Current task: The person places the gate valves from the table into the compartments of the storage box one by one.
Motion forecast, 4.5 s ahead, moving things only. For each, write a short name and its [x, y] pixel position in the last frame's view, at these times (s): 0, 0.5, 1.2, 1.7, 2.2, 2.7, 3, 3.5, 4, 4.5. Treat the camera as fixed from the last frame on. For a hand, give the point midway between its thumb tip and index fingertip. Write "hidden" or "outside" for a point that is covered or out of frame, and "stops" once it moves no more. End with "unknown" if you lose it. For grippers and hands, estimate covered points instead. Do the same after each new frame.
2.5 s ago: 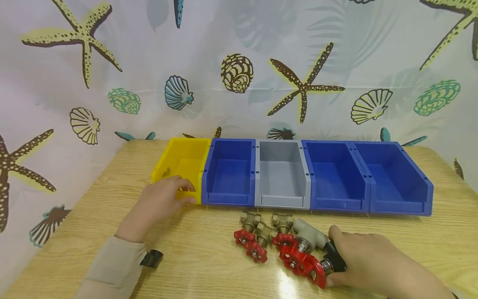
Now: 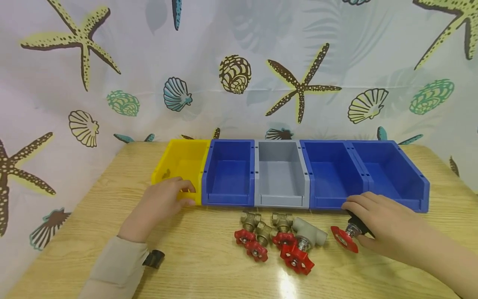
black gate valve with red handwheel: [353, 229] [383, 205] [397, 185] [396, 174] [388, 174] [382, 174] [379, 176] stops
right hand: [343, 218] [370, 197] [386, 180] [386, 170] [378, 168] [372, 169] [370, 171] stops

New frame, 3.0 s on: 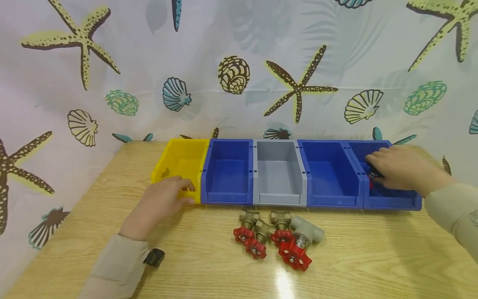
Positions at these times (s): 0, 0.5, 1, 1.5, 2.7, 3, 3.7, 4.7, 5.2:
right hand: [366, 170] [365, 172] [364, 173] [365, 173] [360, 183] [350, 189] [320, 210] [293, 227] [288, 231]

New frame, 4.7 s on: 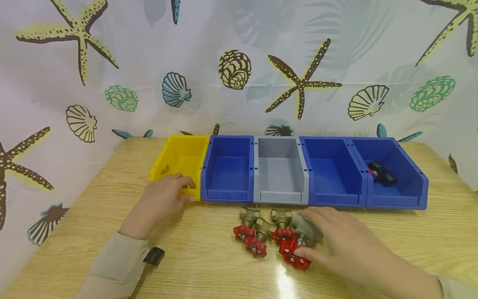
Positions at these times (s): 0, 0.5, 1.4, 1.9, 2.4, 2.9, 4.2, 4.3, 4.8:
gray gate valve with red handwheel: [302, 240] [301, 240] [299, 241] [302, 241] [309, 242] [316, 239] [338, 213] [338, 209] [344, 195]
right hand: [294, 226] [289, 230] [288, 231] [290, 232] [296, 233] [300, 231] [323, 206] [325, 203] [329, 191]

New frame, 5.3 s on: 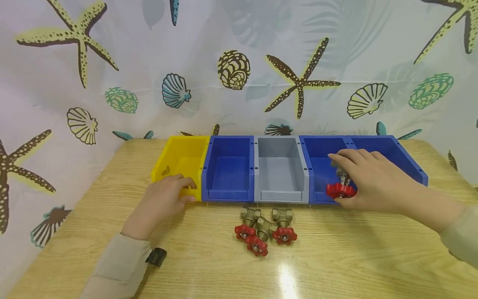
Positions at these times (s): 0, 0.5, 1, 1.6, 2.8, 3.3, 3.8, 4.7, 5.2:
gray gate valve with red handwheel: [343, 180] [341, 173] [334, 172] [328, 173] [321, 173] [320, 172] [320, 170] [321, 171] [324, 171]
right hand: [329, 177] [327, 171] [322, 170] [317, 169] [316, 170] [315, 171] [314, 172] [314, 171] [314, 168]

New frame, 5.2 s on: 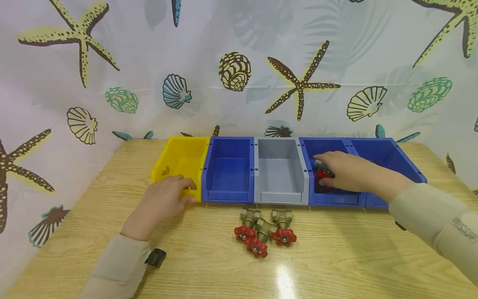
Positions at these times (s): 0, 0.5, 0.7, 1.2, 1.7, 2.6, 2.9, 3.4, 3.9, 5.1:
right hand: [313, 169] [314, 171] [314, 175] [309, 190] [296, 201] [281, 218] [278, 221] [276, 222] [275, 223] [277, 226]

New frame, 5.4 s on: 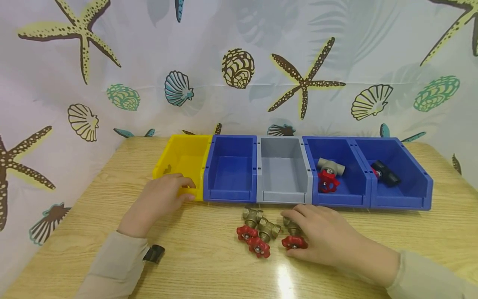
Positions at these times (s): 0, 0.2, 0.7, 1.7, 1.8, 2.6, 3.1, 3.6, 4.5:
brass gate valve with red handwheel: [294, 233] [295, 232] [301, 230] [297, 213] [296, 211] [290, 193] [290, 184] [286, 176] [281, 166]
right hand: [282, 228] [283, 228] [289, 226] [287, 209] [287, 208] [282, 192] [281, 183] [278, 177] [278, 169]

